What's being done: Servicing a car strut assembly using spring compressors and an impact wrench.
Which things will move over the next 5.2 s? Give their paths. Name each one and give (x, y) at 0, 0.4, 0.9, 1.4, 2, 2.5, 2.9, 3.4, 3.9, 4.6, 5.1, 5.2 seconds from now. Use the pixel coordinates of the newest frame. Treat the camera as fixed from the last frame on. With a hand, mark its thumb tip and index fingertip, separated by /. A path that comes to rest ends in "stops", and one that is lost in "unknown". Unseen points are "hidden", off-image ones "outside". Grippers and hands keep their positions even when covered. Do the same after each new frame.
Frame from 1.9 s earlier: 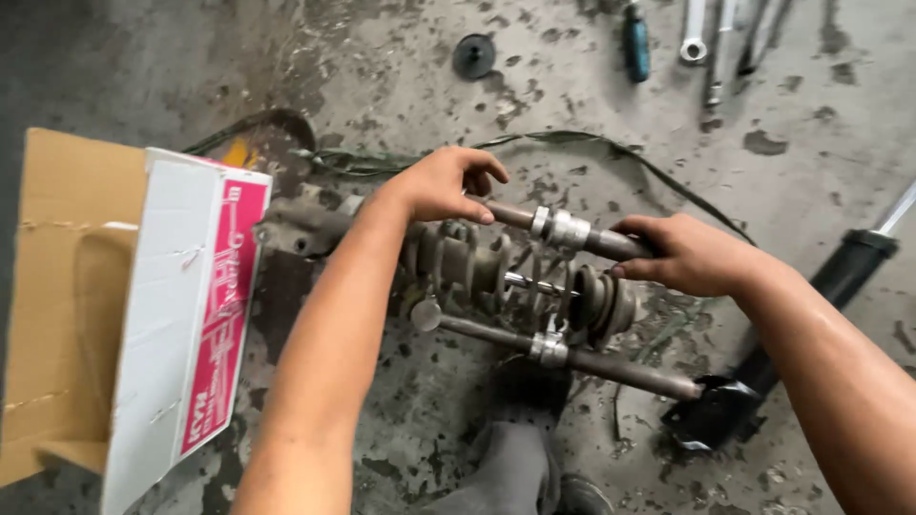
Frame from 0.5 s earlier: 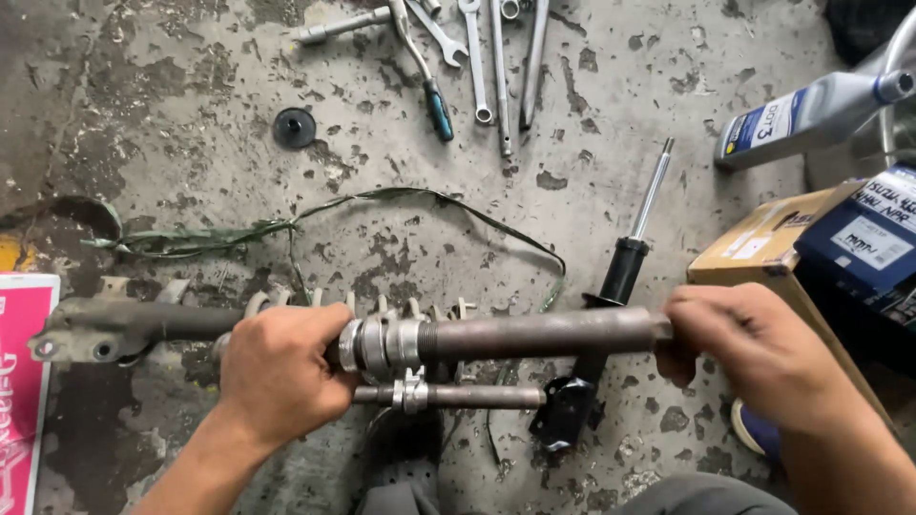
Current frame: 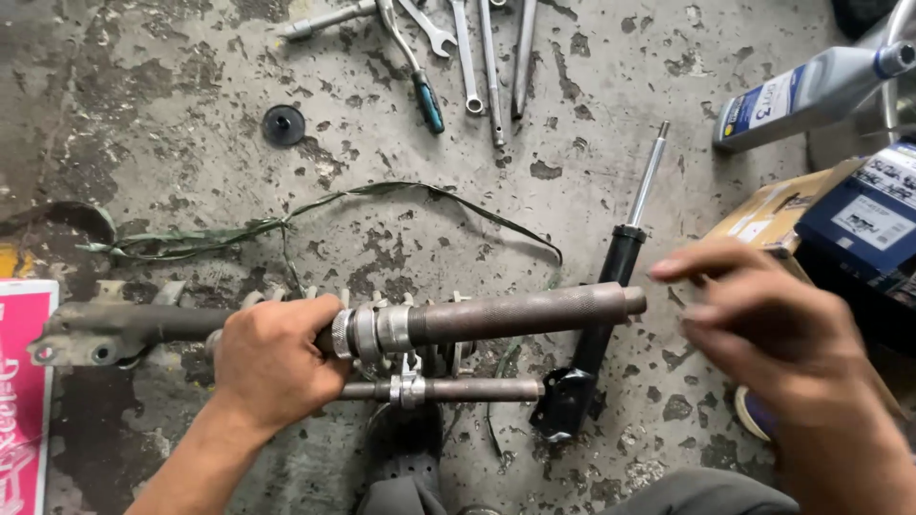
steel spring compressor with silver collar: (415, 326) (416, 334) (414, 320) (372, 260) (380, 258) (386, 258) (400, 264) (412, 262) (405, 261) (397, 261) (408, 267) (408, 262)
left hand: (341, 343)/(328, 337) (335, 341)/(326, 340) (320, 322)/(317, 318) (274, 290)/(277, 253) (282, 273)/(274, 250) (366, 284)/(360, 240) (392, 282)/(396, 255) (399, 286)/(407, 257) (403, 280)/(406, 247) (396, 281)/(397, 246) stops
right hand: (664, 312)/(654, 289) (644, 322)/(630, 292) (503, 346)/(487, 263) (403, 294)/(383, 252) (405, 281)/(386, 245) (415, 282)/(388, 245) (544, 253)/(545, 282) (557, 273)/(550, 279) (560, 257)/(561, 242) (541, 259)/(534, 227) (428, 283)/(425, 257) (429, 285)/(427, 259)

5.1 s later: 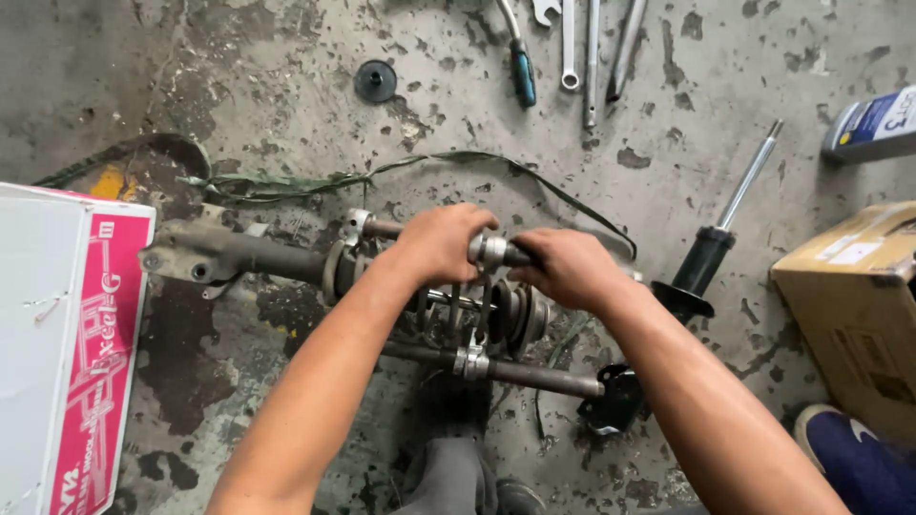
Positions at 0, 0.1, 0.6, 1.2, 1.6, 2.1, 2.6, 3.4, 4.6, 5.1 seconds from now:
steel spring compressor with silver collar: (494, 250) (494, 246) (497, 246) (496, 247) (496, 246) (498, 244) (493, 261) (484, 250) (477, 239) (478, 233)
left hand: (475, 266)/(488, 227) (475, 268)/(487, 233) (499, 266)/(495, 232) (498, 269)/(490, 233) (498, 269)/(485, 235) (502, 267)/(487, 233) (476, 285)/(489, 243) (480, 276)/(477, 178) (421, 239)/(415, 178) (357, 233)/(361, 197)
right hand: (512, 271)/(512, 244) (514, 273)/(514, 245) (635, 258)/(623, 284) (656, 271)/(642, 268) (657, 266)/(651, 261) (577, 264)/(576, 227) (519, 289)/(516, 256) (483, 278)/(472, 228) (461, 233)/(480, 239) (459, 245)/(473, 227)

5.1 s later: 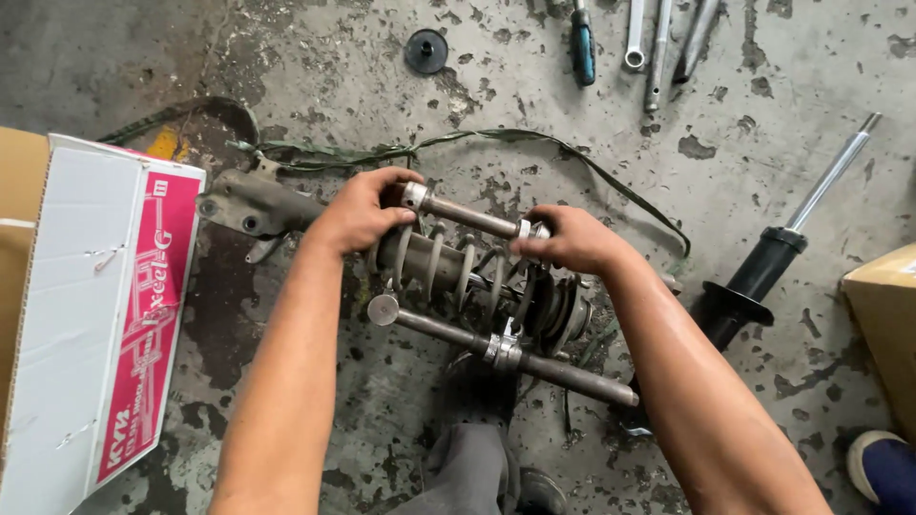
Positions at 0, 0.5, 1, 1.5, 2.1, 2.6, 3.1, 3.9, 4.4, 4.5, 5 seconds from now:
left hand: (415, 221)/(422, 185) (468, 225)/(463, 167) (519, 255)/(509, 216) (514, 246)/(515, 209) (522, 245)/(521, 228) (514, 247)/(515, 226) (512, 247)/(516, 224) (518, 249)/(515, 225) (515, 250)/(515, 217) (509, 253)/(514, 206) (504, 252)/(514, 213)
right hand: (513, 242)/(528, 225) (513, 261)/(529, 223) (529, 247)/(533, 223) (524, 221)/(540, 229) (527, 243)/(535, 233) (531, 261)/(534, 238) (523, 245)/(520, 229) (530, 260)/(523, 231) (533, 265)/(521, 228) (526, 251)/(519, 222) (521, 242)/(519, 218)

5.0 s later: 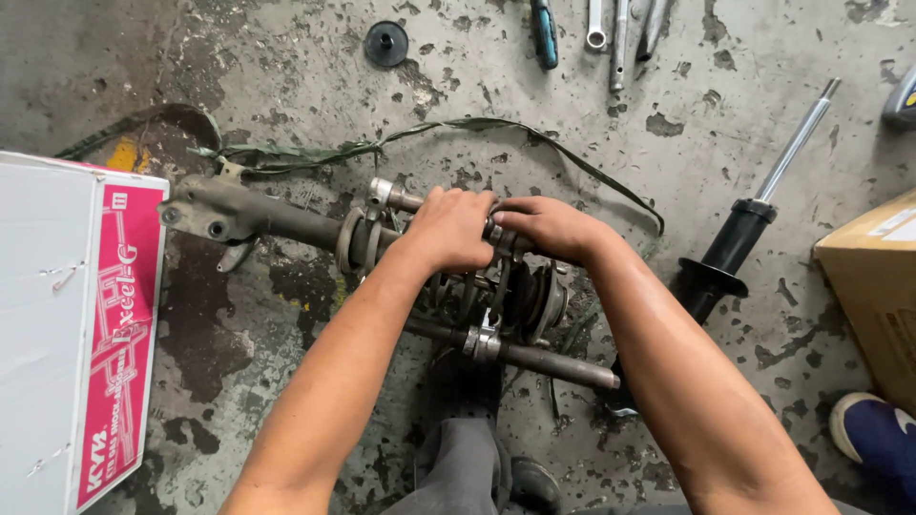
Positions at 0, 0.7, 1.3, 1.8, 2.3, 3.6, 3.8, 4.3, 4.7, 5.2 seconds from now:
left hand: (479, 244)/(487, 203) (480, 247)/(491, 186) (481, 244)/(485, 173) (487, 247)/(484, 165) (483, 250)/(480, 166) (488, 245)/(490, 163) (484, 246)/(490, 165) (488, 246)/(494, 159) (489, 244)/(494, 160) (495, 248)/(503, 191)
right hand: (496, 233)/(493, 208) (486, 234)/(491, 208) (494, 215)/(490, 203) (497, 205)/(496, 199) (498, 201)/(498, 196) (506, 239)/(507, 221) (501, 245)/(500, 221) (496, 235)/(498, 205) (508, 241)/(511, 200) (519, 247)/(508, 217)

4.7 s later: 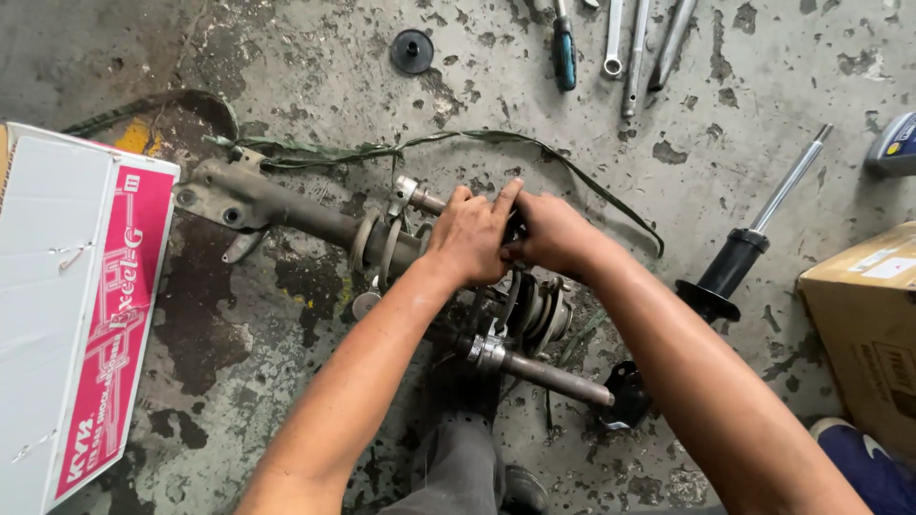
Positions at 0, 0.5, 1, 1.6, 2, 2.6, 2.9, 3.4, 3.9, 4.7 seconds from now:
left hand: (500, 255)/(512, 174) (506, 259)/(518, 204) (513, 249)/(514, 189) (506, 253)/(511, 184) (511, 255)/(509, 181) stops
right hand: (519, 253)/(523, 215) (531, 260)/(519, 231) (508, 250)/(507, 223) (509, 250)/(511, 220) (509, 254)/(512, 214) (504, 251)/(506, 216) (506, 255)/(507, 221) (511, 250)/(511, 209) (508, 253)/(509, 217) (513, 246)/(511, 217)

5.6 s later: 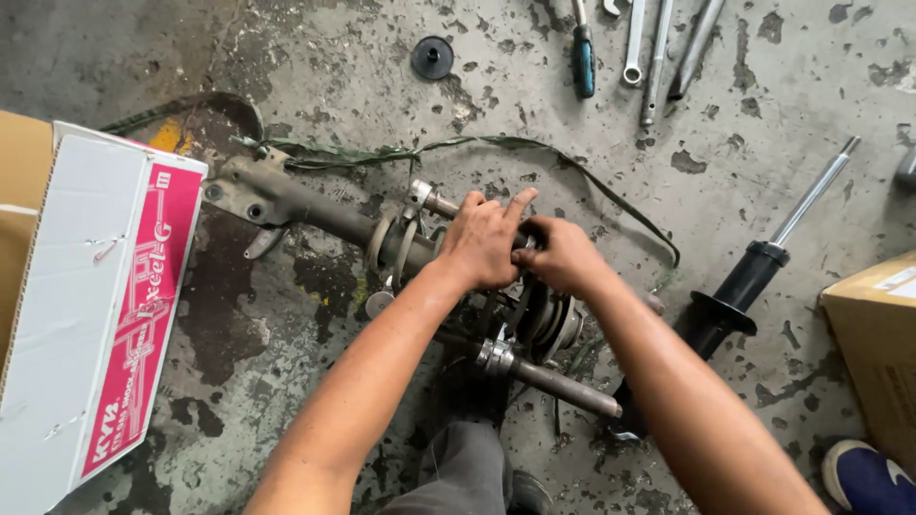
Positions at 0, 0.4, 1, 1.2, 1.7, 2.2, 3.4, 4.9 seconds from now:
left hand: (513, 259)/(528, 184) (519, 266)/(537, 195) (521, 268)/(533, 201) (517, 273)/(531, 206) (520, 273)/(536, 211) (520, 272)/(534, 212) (514, 263)/(514, 239) (511, 259)/(511, 238)
right hand: (509, 259)/(513, 237) (671, 268)/(672, 265) (681, 314)/(655, 320) (684, 306)/(659, 319) (678, 310)/(653, 323) (676, 307)/(653, 326) (674, 302)/(657, 322) (651, 301)/(633, 316)

